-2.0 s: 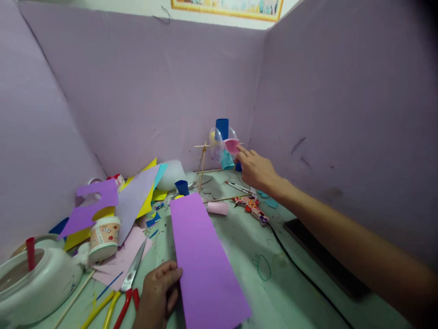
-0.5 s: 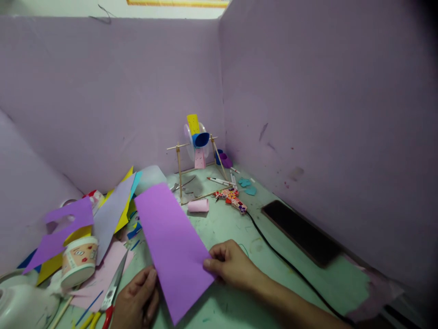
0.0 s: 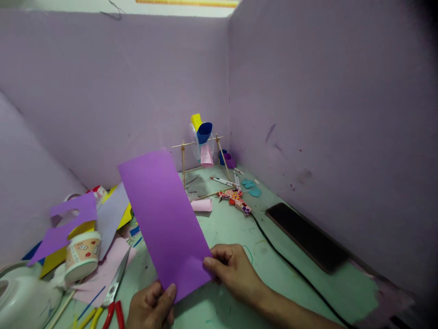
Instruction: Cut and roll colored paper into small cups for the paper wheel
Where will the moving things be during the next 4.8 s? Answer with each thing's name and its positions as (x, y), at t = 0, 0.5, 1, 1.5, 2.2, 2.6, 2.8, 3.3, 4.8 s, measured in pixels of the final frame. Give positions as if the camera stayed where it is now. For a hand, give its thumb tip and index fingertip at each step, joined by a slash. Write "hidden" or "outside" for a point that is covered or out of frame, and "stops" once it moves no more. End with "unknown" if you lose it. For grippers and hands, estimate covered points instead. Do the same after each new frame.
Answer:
purple rectangular paper sheet: (164, 222) (170, 247) (167, 269) (165, 264) (170, 263) (170, 257) stops
right hand: (205, 261)/(208, 271) (200, 270)/(209, 280) (197, 278)/(209, 284) (198, 280)/(208, 286) (225, 171)/(213, 149) (224, 183)/(213, 173) (225, 190)/(215, 184) (220, 179)/(210, 170) (191, 258)/(197, 268)

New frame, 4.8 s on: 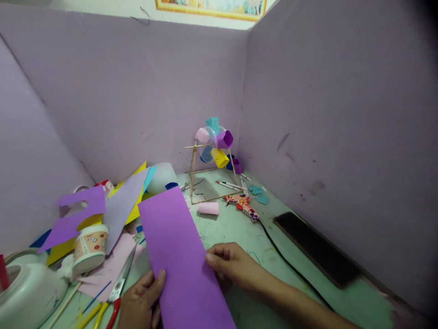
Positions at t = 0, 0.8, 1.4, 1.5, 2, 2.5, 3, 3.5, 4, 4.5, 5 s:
purple rectangular paper sheet: (179, 256) (183, 290) (202, 268) (201, 269) stops
pink paper roll: (209, 208) (209, 208) (209, 208) (209, 208) (208, 208) (216, 326) outside outside outside outside outside
left hand: (171, 271)/(165, 279) (155, 254)/(145, 267) (216, 302)/(210, 263) (216, 302)/(211, 263) (220, 305)/(210, 263) (199, 292)/(209, 265) (197, 293)/(208, 268) (197, 294)/(207, 267) (198, 291)/(208, 266) (206, 316)/(207, 272) (203, 307)/(213, 271)
right hand: (204, 259)/(208, 270) (214, 281)/(224, 293) (217, 256)/(223, 269) (225, 237)/(230, 249) (210, 210)/(211, 211) outside outside outside outside outside (252, 267)/(249, 268)

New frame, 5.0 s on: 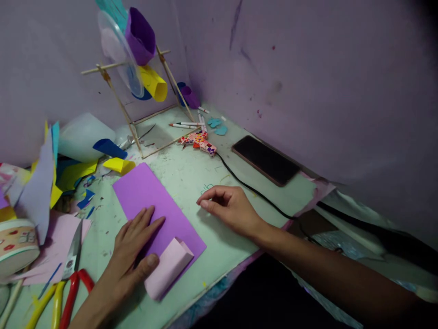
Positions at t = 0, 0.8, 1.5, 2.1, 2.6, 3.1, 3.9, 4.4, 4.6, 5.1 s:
pink paper roll: (169, 269) (167, 269) (160, 253) (132, 231) (155, 271) (153, 277) (150, 288) (162, 184) (161, 178) (162, 174)
left hand: (158, 250)/(165, 218) (160, 253)/(164, 218) (149, 244)/(163, 219) (140, 242)/(155, 217) (136, 251)/(155, 223) (101, 220)/(109, 202) (130, 255)/(142, 260) (129, 245)/(137, 253) (134, 242)/(135, 259) (136, 238)/(138, 245)
right hand: (200, 202)/(199, 203) (186, 264)/(185, 250) (185, 247)/(193, 247) (164, 211)/(174, 213) (182, 253)/(195, 256) unknown

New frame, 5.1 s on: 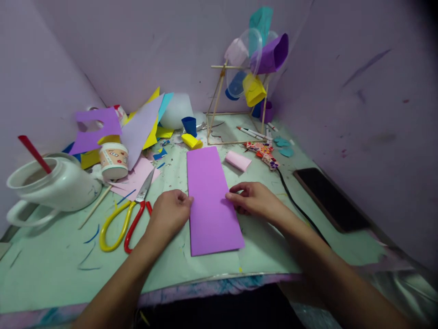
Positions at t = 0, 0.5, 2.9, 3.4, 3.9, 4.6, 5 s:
purple rectangular paper sheet: (210, 195) (211, 191) (241, 160) (239, 161) (232, 156) (235, 115) (241, 109)
scissors with red and yellow handles: (138, 201) (138, 201) hidden hidden hidden (193, 200) (193, 201)
left hand: (194, 199)/(190, 205) (181, 192)/(178, 201) unknown
right hand: (224, 195)/(227, 199) (213, 189)/(209, 188) (246, 153)/(245, 153) (245, 155)/(242, 154) (238, 150)/(233, 149) (228, 150)/(225, 141) (231, 149)/(229, 139)

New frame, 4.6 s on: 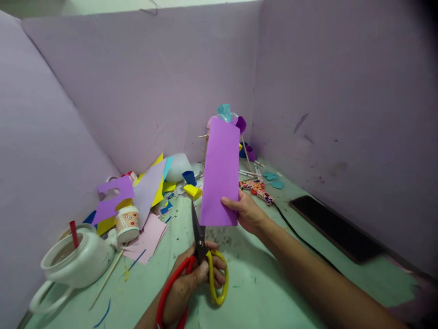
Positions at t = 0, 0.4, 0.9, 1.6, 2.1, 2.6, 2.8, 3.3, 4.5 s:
purple rectangular paper sheet: (221, 173) (224, 169) (227, 165) (224, 167) (219, 175) (217, 179) (217, 178) (216, 181) (219, 170)
scissors with red and yellow handles: (201, 253) (200, 255) (201, 258) (198, 260) (192, 249) (190, 254) (189, 256) (188, 254) (183, 253)
left hand: (210, 262)/(215, 248) (210, 261)/(215, 250) (211, 268)/(215, 257) (210, 267)/(212, 254) (208, 255)/(210, 238) (203, 264)/(201, 229) (202, 260)/(199, 229) (199, 266)/(203, 233) (201, 274)/(206, 237)
right hand: (221, 201)/(219, 192) (223, 200)/(221, 190) (225, 201)/(223, 189) (220, 208)/(219, 197) (218, 210)/(217, 198) (215, 217)/(213, 202) (215, 218)/(212, 202) (214, 217)/(212, 202) (216, 214)/(216, 199)

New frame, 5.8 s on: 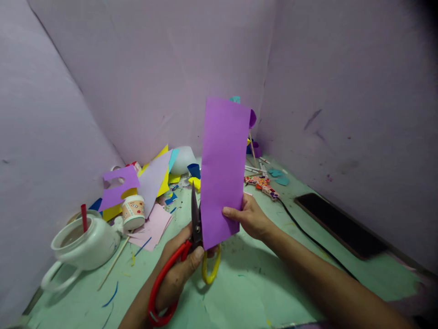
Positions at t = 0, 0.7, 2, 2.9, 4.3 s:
purple rectangular paper sheet: (224, 173) (224, 173) (232, 197) (227, 205) (222, 212)
scissors with red and yellow handles: (196, 238) (196, 240) (203, 246) (200, 242) (198, 241)
left hand: (207, 247)/(215, 236) (208, 246)/(213, 253) (217, 253)/(202, 206) (215, 246)/(208, 206) (213, 246)/(214, 213)
right hand: (223, 212)/(219, 197) (221, 214)/(217, 199) (229, 196)/(225, 193) (225, 202)/(221, 198) (220, 212)/(216, 205)

